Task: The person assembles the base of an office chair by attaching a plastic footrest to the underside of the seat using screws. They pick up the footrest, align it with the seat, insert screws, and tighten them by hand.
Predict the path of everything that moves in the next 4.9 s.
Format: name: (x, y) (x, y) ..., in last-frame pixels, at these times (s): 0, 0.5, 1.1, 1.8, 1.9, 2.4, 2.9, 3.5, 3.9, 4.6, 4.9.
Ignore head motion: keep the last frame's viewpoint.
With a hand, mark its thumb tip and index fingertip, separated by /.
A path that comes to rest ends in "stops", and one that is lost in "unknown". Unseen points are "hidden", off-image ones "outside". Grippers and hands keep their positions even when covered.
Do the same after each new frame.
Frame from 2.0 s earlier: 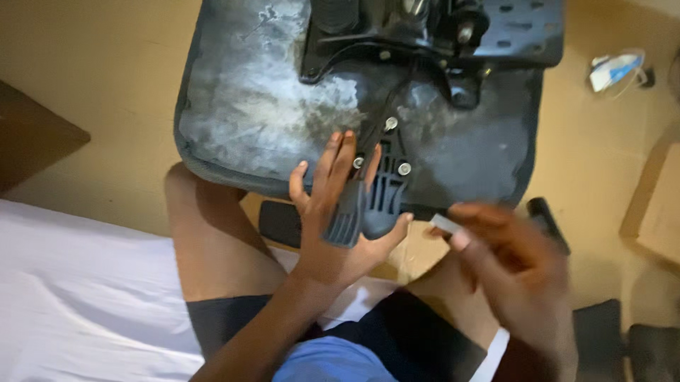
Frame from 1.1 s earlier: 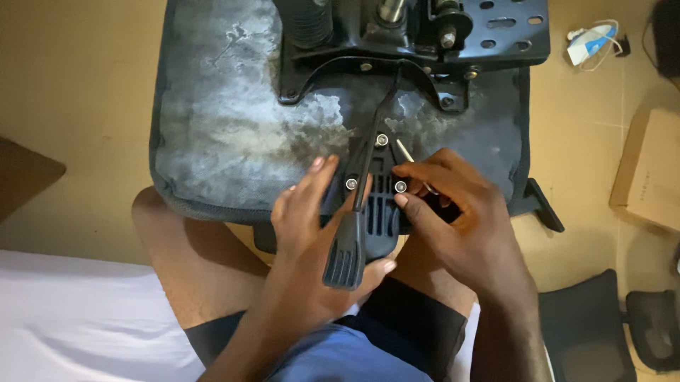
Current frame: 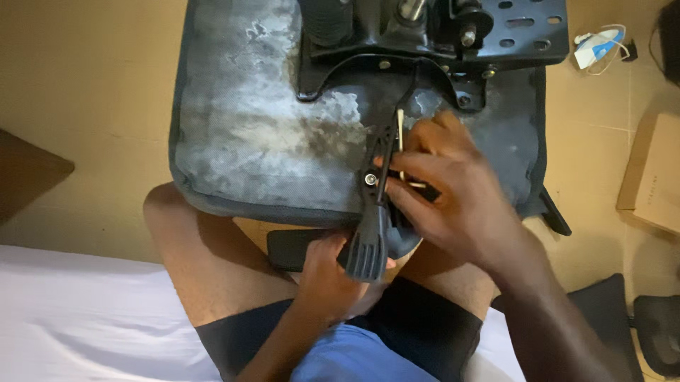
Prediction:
silver Allen key: (401, 144) (395, 130) (397, 118) (394, 121) (396, 122) (391, 115) (440, 89) (462, 107) (451, 139) (443, 165) (433, 163)
black plastic armrest with slotted bracket: (397, 225) (396, 225) (393, 220) (384, 218) (385, 221) (384, 214) (387, 202) (392, 205) (390, 212) (383, 206) (383, 204)
silver socket screw: (371, 179) (373, 175) (367, 168) (367, 176) (368, 181) (365, 178) (364, 199) stops
left hand: (388, 261)/(368, 247) (394, 265)/(370, 256) (390, 248)/(361, 239) (388, 248)/(361, 245) (389, 247)/(363, 243) (387, 241)/(363, 238) (385, 238)/(355, 243) (379, 248)/(368, 235) (374, 254)/(367, 249) (368, 248)/(355, 248) (368, 246)/(358, 236)
right hand: (390, 184)/(394, 165) (373, 187)/(381, 173) (374, 170)/(379, 161) (365, 175)/(379, 166) (363, 178)/(378, 167) (356, 173)/(377, 162) (403, 151)/(403, 129) (478, 121)/(481, 95) (477, 141)/(458, 121) (462, 174)/(441, 148) (451, 164)/(427, 149)

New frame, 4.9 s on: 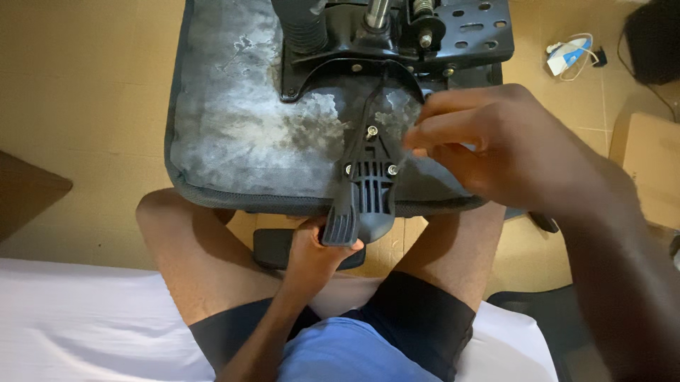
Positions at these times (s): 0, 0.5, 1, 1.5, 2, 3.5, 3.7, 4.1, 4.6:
right hand: (428, 154)/(406, 141) (421, 161)/(401, 146) (419, 159)/(405, 153) (410, 126)/(393, 134) (427, 147)/(399, 148) (432, 171)/(403, 159) (424, 171)/(414, 159) (420, 140)/(408, 136) (420, 153)/(404, 136)

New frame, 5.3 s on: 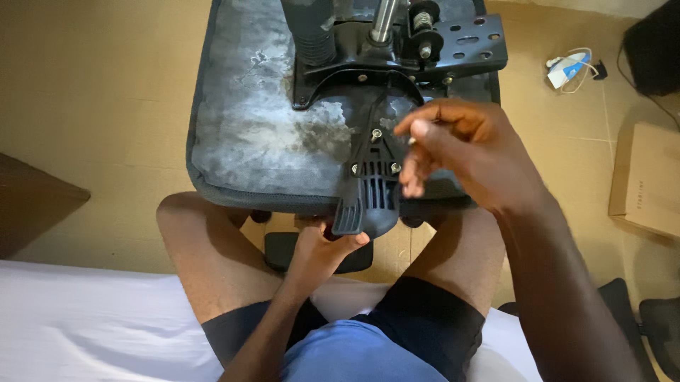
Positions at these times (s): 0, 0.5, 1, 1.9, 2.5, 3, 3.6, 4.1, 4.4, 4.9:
silver Allen key: (408, 146) (414, 159) (408, 154) (410, 172) (402, 154) (404, 163) (401, 152) (412, 147) (426, 148) (436, 142)
black plastic armrest with slotted bracket: (377, 202) (376, 205) (378, 210) (373, 212) (371, 210) (369, 210) (370, 209) (370, 213) (368, 219) (353, 213)
left hand: (366, 237)/(355, 234) (363, 242)/(354, 230) (363, 247)/(354, 235) (362, 246)/(354, 233) (357, 248)/(350, 242) (357, 246)/(351, 238) (358, 247)/(351, 241) (356, 250)/(348, 254) (353, 255)/(345, 259) (336, 250)/(328, 246)
right hand: (416, 126)/(401, 130) (422, 157)/(396, 153) (416, 137)/(404, 142) (421, 170)/(395, 165) (410, 135)/(403, 134) (408, 164)/(395, 161) (406, 141)/(405, 142) (436, 131)/(428, 124) (453, 120)/(441, 121) (448, 128)/(431, 117)

